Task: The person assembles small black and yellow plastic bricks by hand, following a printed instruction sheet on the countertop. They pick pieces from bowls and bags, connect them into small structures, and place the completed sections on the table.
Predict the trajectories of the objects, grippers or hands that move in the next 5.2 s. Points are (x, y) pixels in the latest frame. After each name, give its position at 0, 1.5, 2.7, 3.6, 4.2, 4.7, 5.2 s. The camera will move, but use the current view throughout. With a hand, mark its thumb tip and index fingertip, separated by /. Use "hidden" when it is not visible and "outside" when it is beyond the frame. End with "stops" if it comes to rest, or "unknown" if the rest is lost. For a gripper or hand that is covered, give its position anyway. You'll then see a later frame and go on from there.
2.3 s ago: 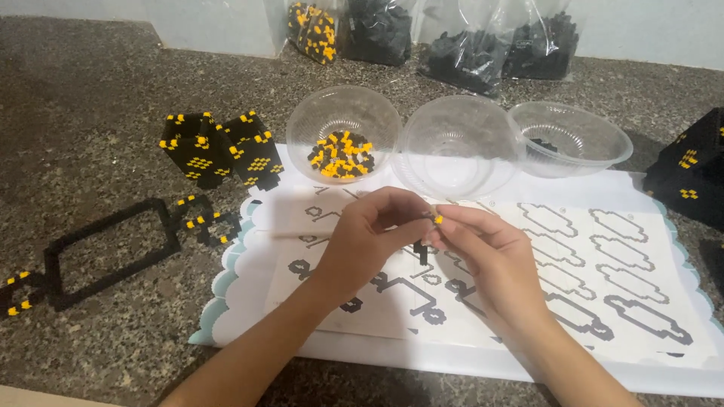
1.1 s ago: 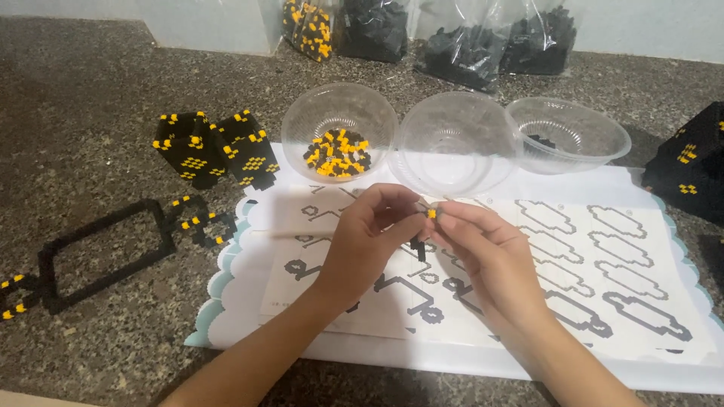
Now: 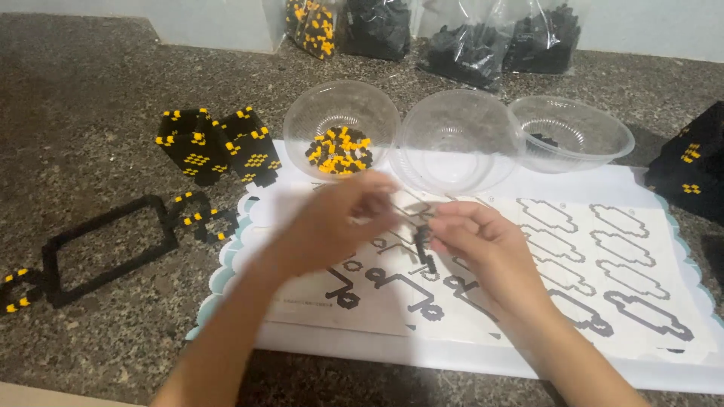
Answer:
small black and yellow brick assembly: (423, 244) (416, 260) stops
small white plastic mallet: (379, 207) (388, 210) (387, 229) (386, 240) (417, 205) (407, 232) (395, 231)
left hand: (401, 219)/(399, 199) (375, 210)/(380, 217) (381, 224)/(374, 236) (383, 231)/(364, 238) (401, 208)/(400, 222) (398, 231)/(399, 233) (370, 226)/(369, 226)
right hand: (437, 228)/(429, 213) (415, 274)/(405, 242) (415, 274)/(407, 235) (418, 276)/(409, 230) (449, 262)/(431, 241) stops

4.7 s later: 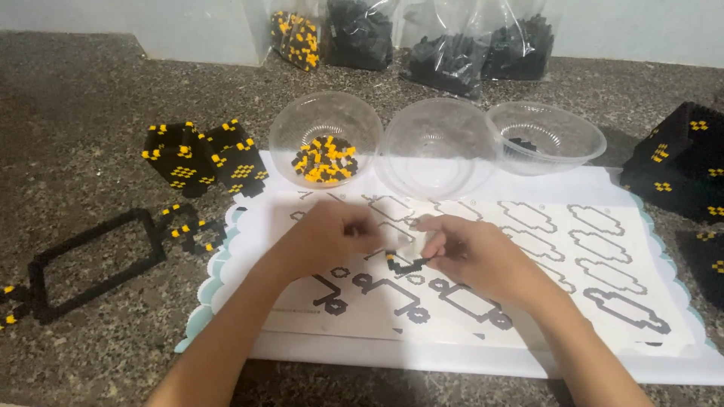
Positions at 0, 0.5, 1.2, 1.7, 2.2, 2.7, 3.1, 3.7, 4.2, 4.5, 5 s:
small white plastic mallet: (391, 237) (380, 237) (393, 256) (404, 257) (382, 244) (422, 193) (430, 247) (453, 272) (458, 266) (461, 264) (438, 279)
left hand: (383, 236)/(384, 238) (355, 232)/(355, 232) (371, 251)/(366, 254) (390, 246)/(384, 250) (363, 239)/(359, 242) (402, 222)/(412, 203) (388, 269)/(395, 240) (381, 262)/(383, 252) stops
right hand: (431, 266)/(416, 246) (430, 265)/(415, 248) (430, 265)/(415, 248) (431, 266)/(414, 238) (429, 267)/(416, 252) (398, 264)/(392, 249) (445, 279)/(429, 295) (487, 313)/(494, 311) (490, 314)/(493, 292) (492, 317)/(493, 300) (483, 347)/(479, 301)

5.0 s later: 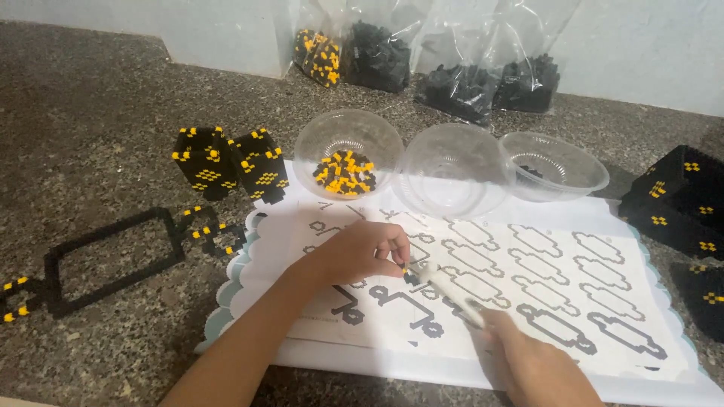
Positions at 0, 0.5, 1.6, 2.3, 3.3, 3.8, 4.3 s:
small black and yellow brick assembly: (414, 277) (413, 278) (391, 260) (358, 253) (379, 283) hidden hidden
small white plastic mallet: (449, 294) (436, 285) (475, 274) (484, 265) hidden hidden hidden
clear bag of black bricks: (456, 83) (456, 83) (456, 83) (456, 83) (456, 83) (424, 83) (457, 2)
left hand: (399, 274)/(402, 264) (403, 277)/(402, 261) (379, 268)/(397, 250) (353, 248)/(371, 228) (381, 250)/(387, 237) (450, 39)/(384, 43) outside
right hand: (493, 362)/(488, 318) (475, 350)/(475, 314) (519, 299)/(510, 291) (514, 288)/(497, 278) (384, 323)/(381, 321) unknown

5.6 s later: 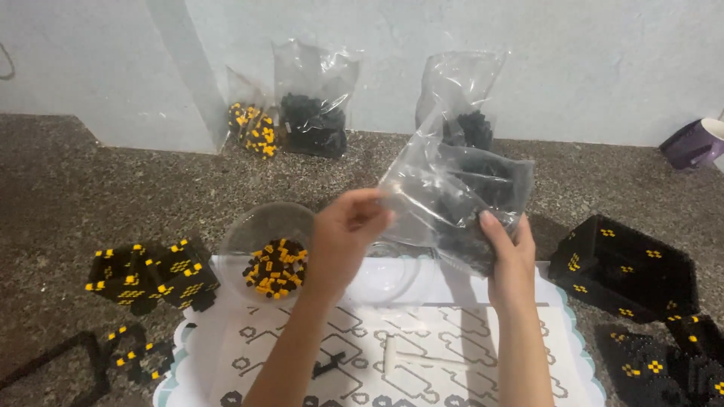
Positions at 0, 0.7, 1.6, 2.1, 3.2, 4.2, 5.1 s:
clear bag of black bricks: (462, 203) (470, 196) (475, 197) (486, 195) (473, 207) (493, 210) (484, 214)
left hand: (396, 219)/(387, 195) (383, 222)/(372, 199) (394, 237)/(380, 207) (394, 238)/(382, 192) (401, 267)/(379, 175) (397, 257)/(394, 223) (412, 289)/(413, 187)
right hand: (478, 209)/(494, 195) (478, 214)/(526, 188) (483, 214)/(520, 189) (500, 219)/(530, 202) (483, 226)/(510, 216) (504, 225)/(534, 215) (494, 226)/(518, 215)

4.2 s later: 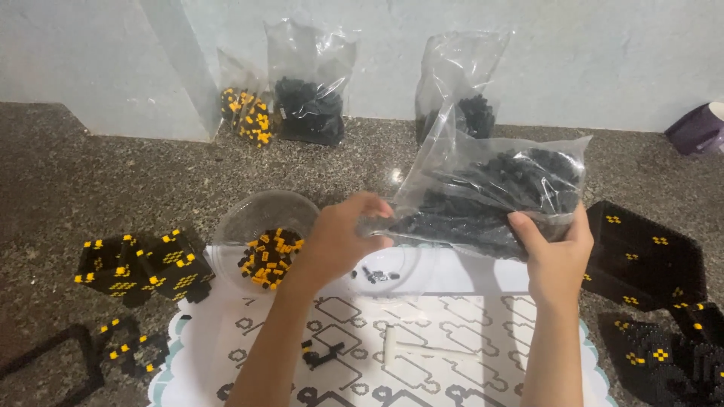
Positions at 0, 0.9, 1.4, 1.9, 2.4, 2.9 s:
clear bag of black bricks: (491, 198) (482, 202) (475, 204) (480, 201) (494, 203) (490, 201)
left hand: (393, 248)/(390, 213) (409, 280)/(410, 174) (403, 269)/(401, 176) (399, 260)/(398, 176) (388, 253)/(388, 184) (396, 242)/(397, 205)
right hand: (503, 213)/(534, 202) (494, 214)/(518, 203) (490, 216)/(518, 203) (495, 216)/(522, 205) (522, 211)/(543, 193) (517, 208)/(539, 190)

